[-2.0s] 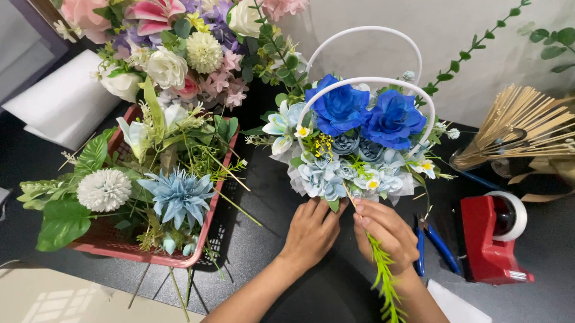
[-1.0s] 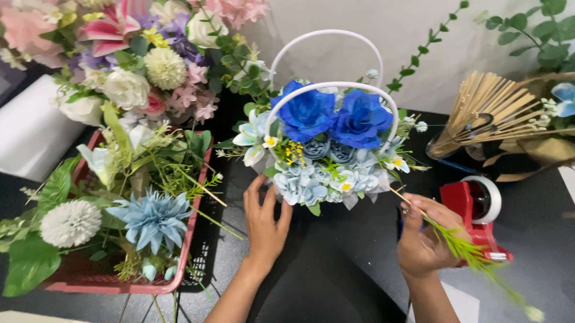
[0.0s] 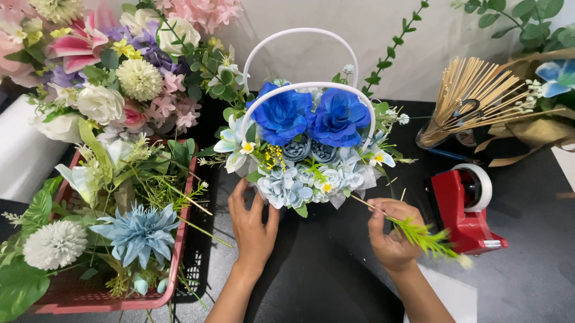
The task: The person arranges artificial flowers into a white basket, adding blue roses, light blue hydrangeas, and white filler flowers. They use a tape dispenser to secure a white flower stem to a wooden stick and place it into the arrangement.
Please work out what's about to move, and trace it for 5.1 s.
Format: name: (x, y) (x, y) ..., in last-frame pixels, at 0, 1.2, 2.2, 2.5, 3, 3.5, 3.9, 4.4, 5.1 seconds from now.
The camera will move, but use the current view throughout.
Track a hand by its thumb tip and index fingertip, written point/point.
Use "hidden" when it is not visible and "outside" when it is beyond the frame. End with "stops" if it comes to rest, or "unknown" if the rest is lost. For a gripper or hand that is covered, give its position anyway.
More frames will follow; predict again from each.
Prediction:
green leafy sprig with small white flower on a wooden stick: (417, 236) (380, 187) (444, 244) (410, 239) (400, 259) (389, 244) (384, 244) (376, 223) (361, 187)
right hand: (377, 207)/(384, 212) (355, 181)/(357, 182) (388, 208)/(398, 205) (363, 206)/(368, 208) (361, 216)/(365, 216) (345, 203)/(350, 208) (352, 196)/(356, 202) (347, 187)/(345, 191) (341, 174)/(337, 172)

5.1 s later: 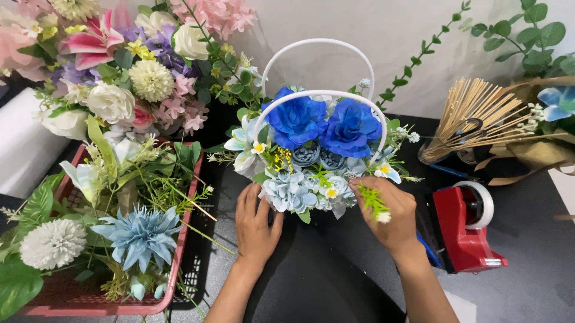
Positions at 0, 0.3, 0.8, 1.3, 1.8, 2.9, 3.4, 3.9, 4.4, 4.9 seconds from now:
green leafy sprig with small white flower on a wooden stick: (372, 199) (372, 191) (381, 200) (376, 204) (401, 282) (374, 251) (364, 257) (314, 252) (295, 225) (294, 224)
left hand: (277, 209)/(273, 191) (277, 208)/(273, 191) (276, 207)/(273, 193) (277, 209)/(273, 193) (276, 207)/(272, 196) (274, 199)/(278, 174) (277, 192)/(271, 176) (273, 193)/(268, 179) (277, 194)/(267, 179) (278, 197)/(267, 183)
right hand: (351, 185)/(348, 184) (353, 183)/(353, 181) (352, 183)/(353, 181) (356, 187)/(352, 181) (368, 259)/(374, 244) (340, 220)/(346, 223) (334, 219)/(342, 222) (300, 218)/(304, 215) (286, 194)/(284, 196) (289, 192)/(284, 193)

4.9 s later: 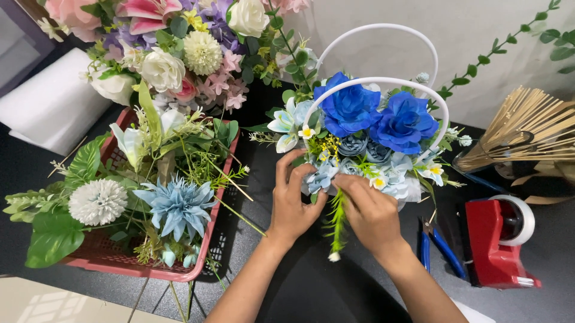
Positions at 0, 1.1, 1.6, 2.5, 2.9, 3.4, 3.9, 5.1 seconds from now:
green leafy sprig with small white flower on a wooden stick: (338, 215) (326, 172) (322, 173) (321, 167) (336, 192) (361, 193) (373, 181) (367, 177)
white basket of blue flowers: (367, 144) (366, 142) (367, 140) (368, 138) (373, 138) (383, 139) stops
left hand: (322, 186)/(315, 170) (325, 188)/(316, 171) (324, 188)/(316, 170) (326, 190)/(317, 169) (332, 190)/(330, 169) (336, 183)/(347, 167) (348, 198)/(339, 178) (354, 182)/(348, 173)
right hand: (337, 182)/(332, 183) (344, 174)/(339, 164) (340, 166)/(337, 161) (339, 164)/(338, 163) (341, 185)/(333, 180) (357, 188)/(355, 181) (406, 192)/(412, 188) (374, 190)/(377, 173)

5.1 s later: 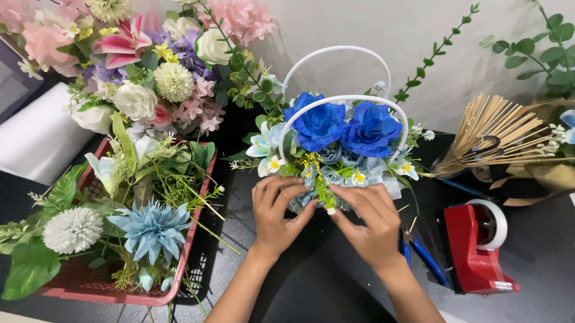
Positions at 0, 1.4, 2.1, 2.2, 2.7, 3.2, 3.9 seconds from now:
green leafy sprig with small white flower on a wooden stick: (325, 192) (328, 191) (439, 185) (428, 184) (416, 174) (387, 186) (365, 201)
left hand: (315, 198)/(307, 189) (305, 202)/(306, 194) (284, 189)/(282, 178) (282, 188)/(279, 177) (302, 190)/(275, 167) (311, 195)/(290, 170) (310, 191)/(312, 175)
right hand: (329, 205)/(331, 189) (313, 181)/(319, 180) (440, 206)/(446, 193) (425, 202)/(436, 183) (398, 179)/(402, 171) (358, 198)/(381, 181) (352, 203)/(356, 195)

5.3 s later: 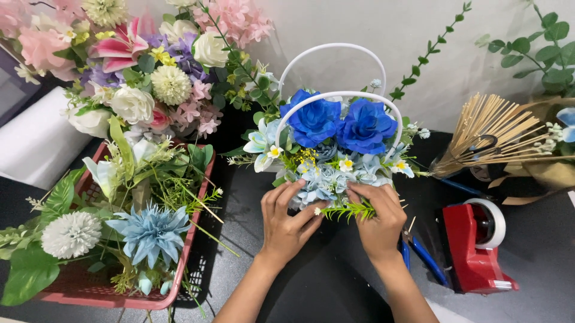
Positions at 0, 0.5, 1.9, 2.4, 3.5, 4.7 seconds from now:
green leafy sprig with small white flower on a wooden stick: (352, 210) (329, 233) (374, 223) (349, 207) (364, 218) (391, 211)
left hand: (323, 210)/(325, 204) (309, 204)/(294, 192) (332, 206)/(349, 198) (328, 192)/(326, 191) (342, 191)/(362, 186) (274, 189)/(281, 185)
right hand: (346, 186)/(346, 185) (326, 212)/(319, 203) (364, 198)/(363, 202) (356, 200)/(353, 186) (362, 203)/(357, 187) (381, 192)/(382, 192)

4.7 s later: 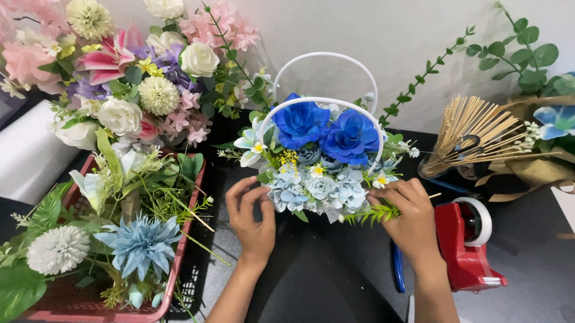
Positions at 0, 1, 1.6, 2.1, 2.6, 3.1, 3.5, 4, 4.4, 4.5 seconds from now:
green leafy sprig with small white flower on a wooden stick: (378, 213) (335, 205) (344, 214) (341, 209) (335, 200) (345, 209) (339, 193) (344, 210) (357, 220) (356, 219)
white basket of blue flowers: (321, 154) (320, 153) (321, 154) (320, 154) (322, 156) (329, 157) stops
left hand: (262, 196)/(269, 191) (271, 199)/(274, 190) (271, 199)/(273, 194) (270, 201)/(270, 190) (283, 204)/(287, 190) (287, 207)/(287, 192) (289, 207)/(291, 193) (289, 208)/(290, 193) (284, 207)/(289, 194) (281, 208)/(288, 195)
right hand: (368, 194)/(368, 195) (319, 183)/(332, 157) (333, 192)/(340, 176) (343, 187)/(340, 169) (357, 179)/(341, 174) (353, 183)/(347, 178) (343, 177)/(342, 170) (354, 182)/(359, 180) (352, 185)/(363, 178) (354, 183)/(365, 177)

